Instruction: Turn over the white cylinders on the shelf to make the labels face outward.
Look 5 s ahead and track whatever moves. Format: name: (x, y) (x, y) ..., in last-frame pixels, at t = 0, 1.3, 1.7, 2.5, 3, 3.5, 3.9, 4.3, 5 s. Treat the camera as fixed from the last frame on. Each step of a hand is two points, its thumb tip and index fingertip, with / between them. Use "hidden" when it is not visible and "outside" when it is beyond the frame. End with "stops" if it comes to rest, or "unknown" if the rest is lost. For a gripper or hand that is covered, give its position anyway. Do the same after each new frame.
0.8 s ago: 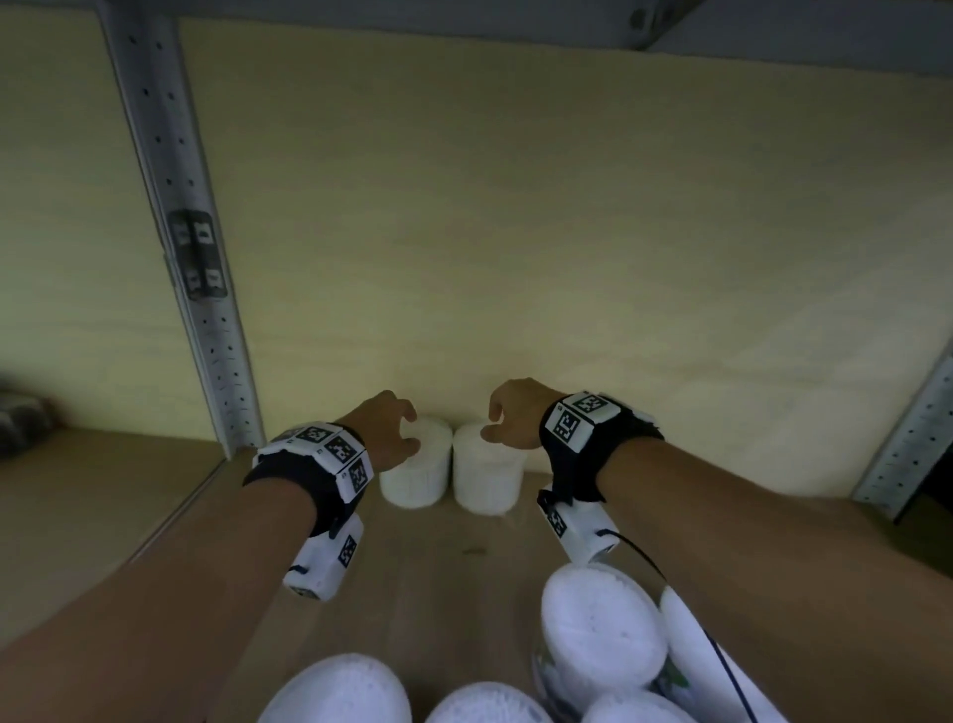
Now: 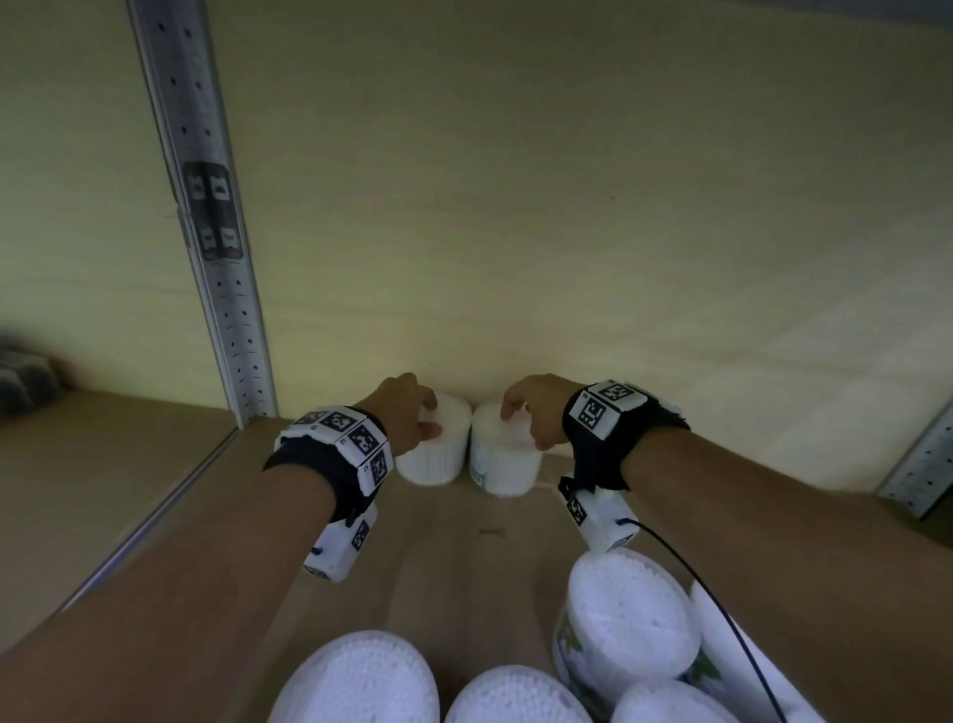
left hand: (439, 424)/(430, 404) (439, 424)/(431, 405) (439, 425)/(431, 406) (438, 425)/(431, 405) (400, 409)/(443, 408) (458, 423)/(439, 401) (422, 424)/(456, 407) (463, 419)/(437, 394) (418, 407)/(464, 399)
right hand: (538, 433)/(507, 415) (485, 425)/(522, 424) (490, 439)/(517, 415) (525, 437)/(490, 407) (525, 436)/(492, 404) (525, 438)/(491, 404) (522, 434)/(490, 402) stops

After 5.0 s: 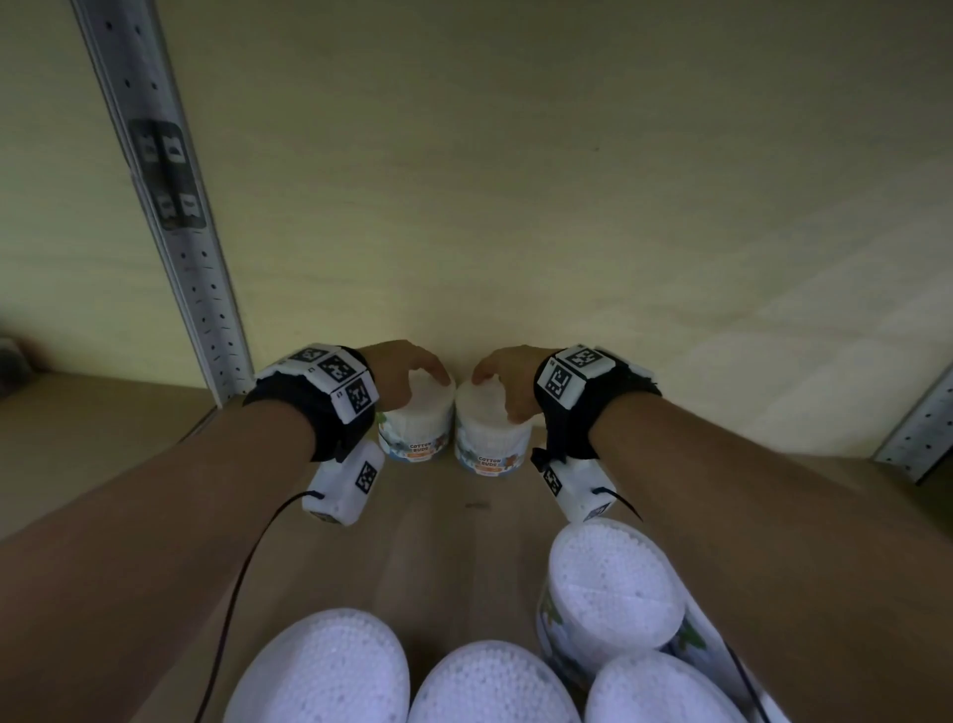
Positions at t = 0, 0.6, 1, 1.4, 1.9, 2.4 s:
white cylindrical cotton swab tub: (417, 417) (417, 419) (418, 421) (400, 479) (374, 567) (368, 589)
white cylindrical cotton swab tub: (491, 428) (491, 429) (493, 430) (487, 491) (485, 568) (480, 600)
left hand: (398, 381)/(447, 372) (437, 393)/(426, 365) (435, 398)/(434, 370) (427, 457)/(424, 419) (393, 567)/(400, 502) (381, 584)/(392, 517)
right hand: (504, 405)/(476, 370) (506, 404)/(475, 373) (503, 397)/(489, 377) (480, 442)/(463, 425) (487, 578)/(455, 510) (482, 588)/(456, 540)

